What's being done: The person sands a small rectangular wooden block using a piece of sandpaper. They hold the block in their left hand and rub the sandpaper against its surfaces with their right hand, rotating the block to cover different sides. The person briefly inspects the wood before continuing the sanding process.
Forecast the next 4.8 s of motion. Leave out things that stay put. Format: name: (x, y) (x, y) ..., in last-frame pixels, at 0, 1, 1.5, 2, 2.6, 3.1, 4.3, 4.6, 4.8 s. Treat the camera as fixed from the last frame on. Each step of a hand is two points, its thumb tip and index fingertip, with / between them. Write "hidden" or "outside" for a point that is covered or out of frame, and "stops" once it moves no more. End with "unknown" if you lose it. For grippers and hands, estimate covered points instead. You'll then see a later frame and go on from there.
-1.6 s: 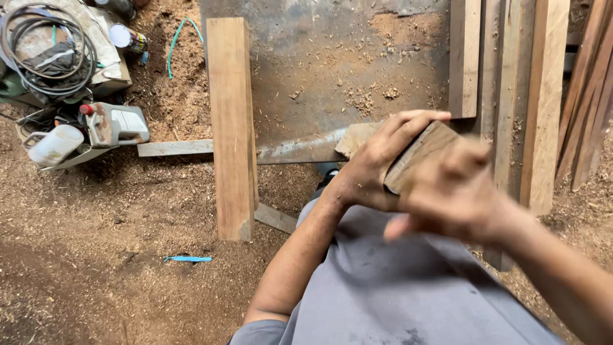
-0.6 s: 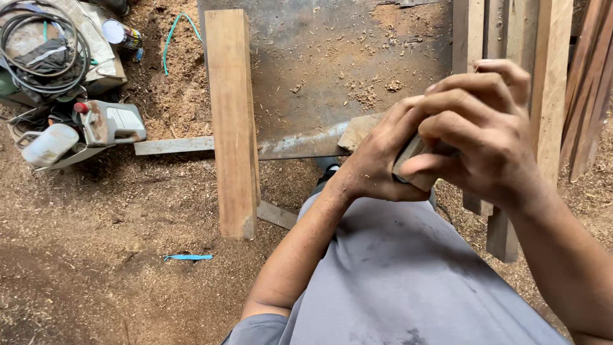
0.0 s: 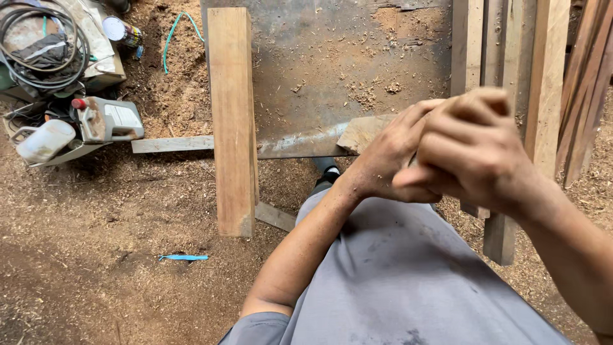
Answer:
rectangular wooden block: (369, 136) (385, 137) (379, 139) (424, 157) (365, 139) (375, 136) (431, 145) (415, 161) (430, 145)
curled piece of sandpaper: hidden hidden hidden (472, 136) (426, 150) hidden (542, 110) (521, 97) (510, 90)
left hand: (441, 189)/(457, 110) (434, 197)/(445, 173) (443, 168)/(447, 147) (434, 185)/(448, 108) (422, 182)/(434, 151) (433, 192)/(443, 120) (433, 183)/(440, 89) (432, 184)/(442, 105) (431, 180)/(443, 89)
right hand: (398, 186)/(432, 157) (392, 158)/(416, 144) (372, 184)/(408, 149) (432, 118)/(457, 117) (390, 159)/(390, 127) (389, 202)/(382, 159) (589, 104)/(491, 114) (413, 158)/(417, 111) (566, 52)/(493, 91)

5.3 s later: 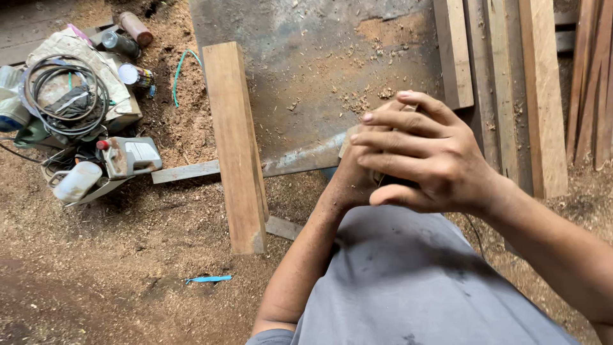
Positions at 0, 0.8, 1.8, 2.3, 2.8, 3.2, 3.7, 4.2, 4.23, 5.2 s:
rectangular wooden block: (375, 149) (401, 143) (396, 137) (396, 127) (398, 138) (380, 142) (355, 154) (328, 142) (327, 141) (340, 150)
curled piece of sandpaper: (395, 179) (451, 124) (444, 109) (403, 167) (455, 101) (435, 127) (401, 155) (350, 125) (348, 123) (347, 141)
left hand: (421, 174)/(409, 115) (412, 174)/(397, 94) (411, 165)/(390, 88) (419, 159)/(389, 86) (406, 169)/(389, 117) (404, 163)/(357, 106) (349, 115)/(361, 115) (300, 107)/(308, 105) (298, 110)/(306, 107) (312, 131)/(320, 129)
right hand: (366, 203)/(365, 161) (463, 112)/(419, 117) (492, 85)/(414, 96) (385, 204)/(365, 148) (515, 44)/(441, 81) (473, 80)/(402, 108) (418, 101)/(376, 145) (368, 109)/(322, 95) (367, 108)/(320, 97) (369, 123)/(317, 112)

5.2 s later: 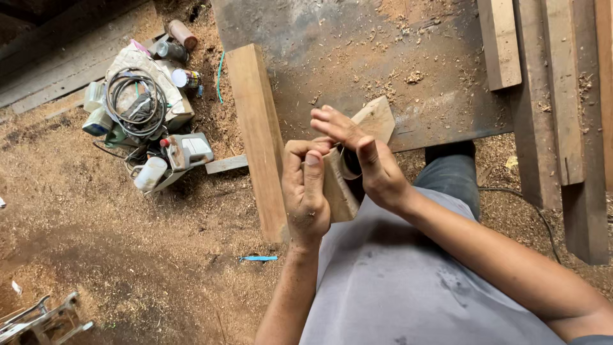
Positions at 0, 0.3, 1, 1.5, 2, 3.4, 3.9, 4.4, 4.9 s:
rectangular wooden block: (345, 172) (355, 171) (367, 171) (370, 166) (360, 162) (365, 162) (360, 153) (382, 147) (384, 155)
curled piece of sandpaper: (351, 163) (369, 142) (380, 141) (383, 122) (392, 139) (383, 162) (398, 149) (408, 137) hidden
left hand: (313, 156)/(324, 150) (326, 147)/(336, 143) (347, 137)/(354, 134) (349, 137)/(358, 134) (343, 133)/(348, 121) (342, 127)/(349, 119) (346, 134)/(367, 105) (366, 134)/(379, 115) (374, 149)/(376, 127)
right hand: (370, 147)/(323, 131) (394, 114)/(341, 112) (405, 115)/(387, 133) (409, 107)/(373, 112) (432, 118)/(383, 120) (405, 182)/(373, 108) (425, 129)/(392, 138) (454, 168)/(402, 132) (444, 159)/(396, 125)

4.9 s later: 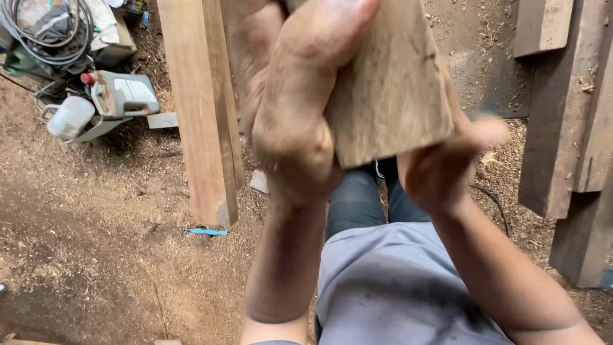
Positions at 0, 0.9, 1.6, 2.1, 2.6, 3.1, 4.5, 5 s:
rectangular wooden block: (388, 81) (397, 96) (400, 94) (398, 83) (403, 92) (447, 139) (417, 199) (413, 96)
curled piece of sandpaper: hidden hidden hidden hidden (524, 88) hidden (542, 172) (506, 81)
left hand: (369, 66)/(379, 14) (404, 107)/(380, 41) (415, 84)/(382, 11) (398, 86)/(368, 12) (440, 85)/outside (473, 95)/outside (420, 251)/(396, 102) (397, 150)/(368, 9)
right hand: (492, 116)/(414, 61) (482, 138)/(430, 86) (474, 122)/(426, 85) (506, 122)/(470, 66) (449, 119)/(419, 76) (448, 103)/(414, 65) (600, 253)/(538, 121) (544, 137)/(489, 52)

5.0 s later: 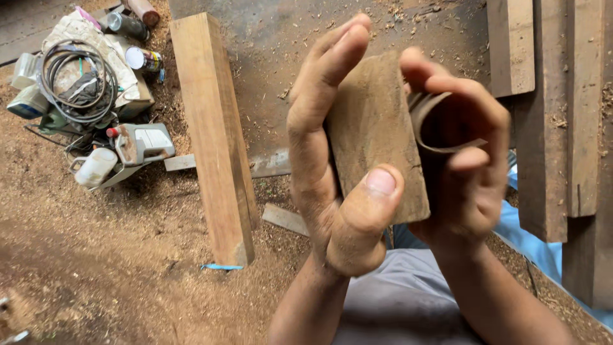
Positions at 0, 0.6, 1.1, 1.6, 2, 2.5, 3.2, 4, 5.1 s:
rectangular wooden block: (377, 139) (371, 138) (379, 140) (372, 133) (375, 137) (323, 187) (345, 133) (358, 131) (353, 148)
curled piece of sandpaper: (446, 123) (402, 89) (411, 88) (421, 103) (420, 91) (360, 163) (369, 122) (337, 137) (394, 114)
left hand: (371, 178)/(338, 82) (373, 176)/(335, 85) (380, 178)/(337, 84) (374, 171)/(325, 76) (380, 174)/(330, 80) (369, 201)/(311, 129) (343, 171)/(311, 76) (290, 141)/(298, 123) (288, 149)/(298, 130)
right hand: (473, 165)/(436, 100) (414, 97)/(403, 74) (415, 100)/(405, 73) (439, 128)/(419, 89) (438, 122)/(421, 86) (369, 174)/(346, 140) (379, 140)/(366, 130) (345, 167)/(339, 162) (392, 117)/(386, 122)

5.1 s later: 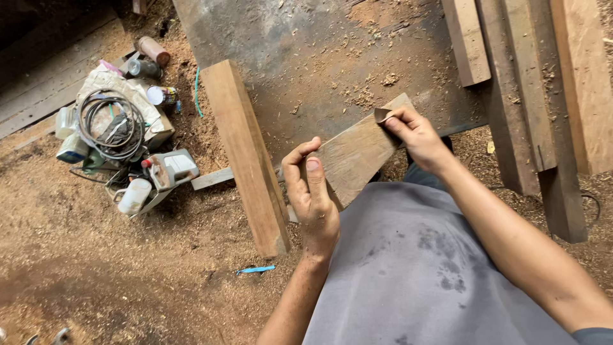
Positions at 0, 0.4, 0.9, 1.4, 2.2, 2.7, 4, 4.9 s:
rectangular wooden block: (359, 153) (360, 150) (354, 152) (358, 149) (357, 149) (352, 146) (352, 155) (329, 165)
curled piece of sandpaper: (384, 118) (385, 123) (388, 108) (391, 108) (374, 153) (366, 162) (381, 126) (371, 138)
left hand: (312, 161)/(315, 146) (312, 161)/(317, 145) (316, 160)/(318, 145) (316, 160)/(317, 143) (314, 155)/(316, 140) (309, 152)/(310, 138) (307, 157)/(314, 142) (332, 162)/(327, 145)
right hand: (383, 121)/(379, 125) (388, 128)/(384, 128) (394, 110)/(391, 113) (386, 97)/(386, 102) (377, 149)/(380, 136) (376, 165)/(371, 152) (378, 120)/(375, 111) (378, 147)/(370, 119)

